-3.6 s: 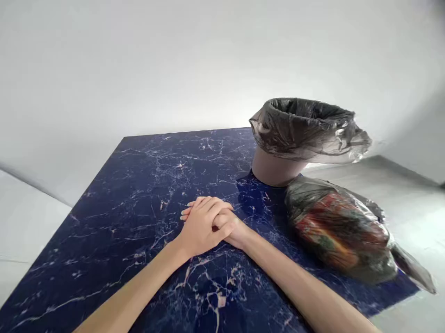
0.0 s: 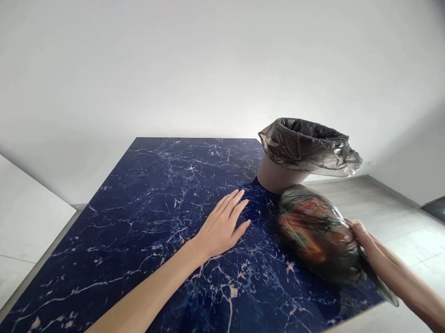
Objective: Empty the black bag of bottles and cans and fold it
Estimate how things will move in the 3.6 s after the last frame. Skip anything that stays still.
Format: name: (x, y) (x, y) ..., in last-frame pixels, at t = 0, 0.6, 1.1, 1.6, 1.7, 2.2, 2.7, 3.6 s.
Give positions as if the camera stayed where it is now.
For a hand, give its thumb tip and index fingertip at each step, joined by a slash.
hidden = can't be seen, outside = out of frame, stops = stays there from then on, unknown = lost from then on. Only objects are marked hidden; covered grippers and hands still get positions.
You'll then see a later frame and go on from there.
black plastic bag: (321, 236) (251, 229) (236, 221) (245, 219) (245, 219) (245, 222) (248, 224) (245, 226)
left hand: (249, 223)/(251, 200) (222, 192)/(224, 185) (218, 193)/(217, 178) (235, 185)/(238, 182) (243, 199)/(248, 195) (239, 211)/(241, 215) (249, 211)/(254, 221) (245, 185)/(247, 184)
right hand: (344, 220)/(327, 218) (288, 248)/(279, 226) (272, 252)/(268, 236) (259, 258)/(260, 233) (256, 256)/(256, 232) (253, 265)/(245, 251) (253, 271)/(243, 265) (252, 278)/(251, 261)

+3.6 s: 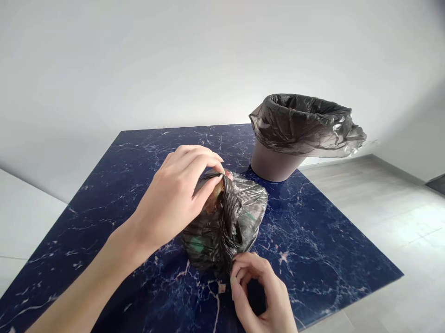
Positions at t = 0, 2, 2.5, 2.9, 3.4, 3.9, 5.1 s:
black plastic bag: (224, 225) (205, 261) (208, 266) (206, 266) (208, 263) (206, 265) (188, 274)
clear plastic bottle with teal cap: hidden (229, 250) (229, 250) (229, 250) (229, 250) (224, 272) hidden
left hand: (220, 178)/(224, 177) (96, 267)/(130, 257) (175, 294)/(183, 255) outside/(135, 327) (204, 287)/(200, 271) (183, 309)/(183, 295) unknown

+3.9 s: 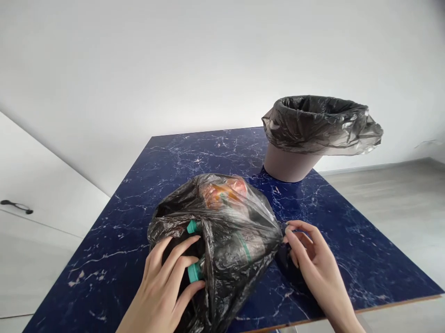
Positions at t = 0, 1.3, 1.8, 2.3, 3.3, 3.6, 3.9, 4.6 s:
black plastic bag: (216, 245) (200, 249) (199, 253) (195, 257) (196, 259) (203, 257) (206, 252) (207, 252)
clear plastic bottle with teal cap: (231, 253) hidden hidden (78, 199) (97, 191) stops
right hand: (288, 231)/(287, 226) (279, 234)/(276, 233) (278, 236)/(275, 234) (277, 239)/(275, 235) (276, 239)/(276, 236) (275, 239)/(275, 236) (276, 240)/(275, 237) (276, 241)/(274, 239)

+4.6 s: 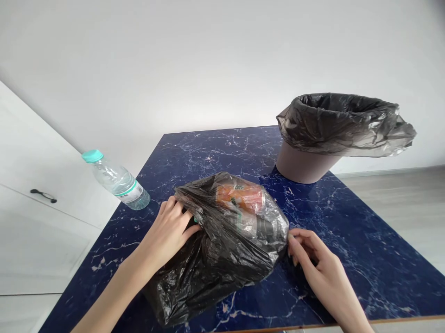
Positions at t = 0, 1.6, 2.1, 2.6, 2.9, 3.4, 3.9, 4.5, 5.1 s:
black plastic bag: (219, 246) (253, 263) (252, 263) (251, 264) (257, 265) (259, 264) (257, 263) (258, 261) (263, 262)
clear plastic bottle with teal cap: (238, 225) hidden (86, 208) (92, 204) stops
orange soda can: hidden (283, 229) (283, 229) (283, 229) (283, 229) (283, 229) (283, 229) (281, 230) (256, 227)
right hand: (290, 240)/(286, 238) (328, 233)/(338, 244) (328, 232)/(335, 239) (325, 232)/(336, 241) (325, 232)/(334, 240) (325, 231)/(333, 240) (327, 231)/(333, 241) (326, 231)/(333, 240) (330, 232)/(342, 245)

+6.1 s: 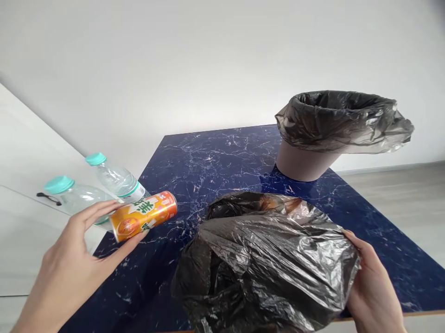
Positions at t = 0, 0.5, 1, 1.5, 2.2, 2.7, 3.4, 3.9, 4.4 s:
black plastic bag: (264, 264) (263, 263) (264, 263) (268, 264) (271, 262) (268, 253) (269, 257) (271, 265) (267, 263)
orange soda can: (144, 216) (155, 197) (160, 191) stops
orange soda can: (282, 205) (282, 205) (282, 205) (282, 205) (282, 205) (283, 202) (273, 215) (186, 267) (127, 225)
left hand: (137, 230)/(113, 201) (160, 195)/(142, 174) (164, 187)/(156, 172) (207, 237)/(216, 238) (257, 248)/(292, 228) (272, 207)/(282, 184) (253, 223)/(263, 198) (167, 269)/(172, 226) (125, 226)/(124, 201)
right hand: (337, 233)/(337, 230) (336, 232)/(337, 230) (335, 233)/(336, 231) (335, 232)/(338, 233) (335, 232)/(337, 232) (335, 231)/(337, 233) (342, 231)/(345, 236) (345, 232)/(342, 230) (340, 234)/(340, 232)

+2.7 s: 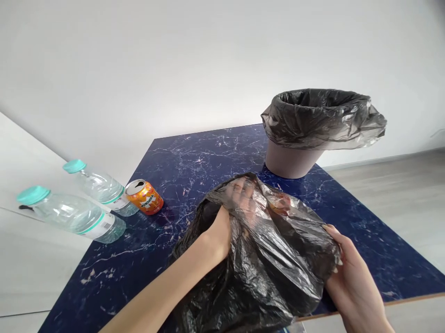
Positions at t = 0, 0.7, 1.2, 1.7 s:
black plastic bag: (257, 255) (259, 259) (261, 267) (258, 265)
orange soda can: (268, 203) (254, 218) (167, 278) (108, 238)
left hand: (259, 209)/(267, 185) (239, 227)/(247, 201) (148, 282)/(154, 235) (106, 239)/(103, 213)
right hand: (320, 229)/(323, 231) (326, 229)/(330, 233) (330, 229)/(328, 228) (326, 231)/(325, 229)

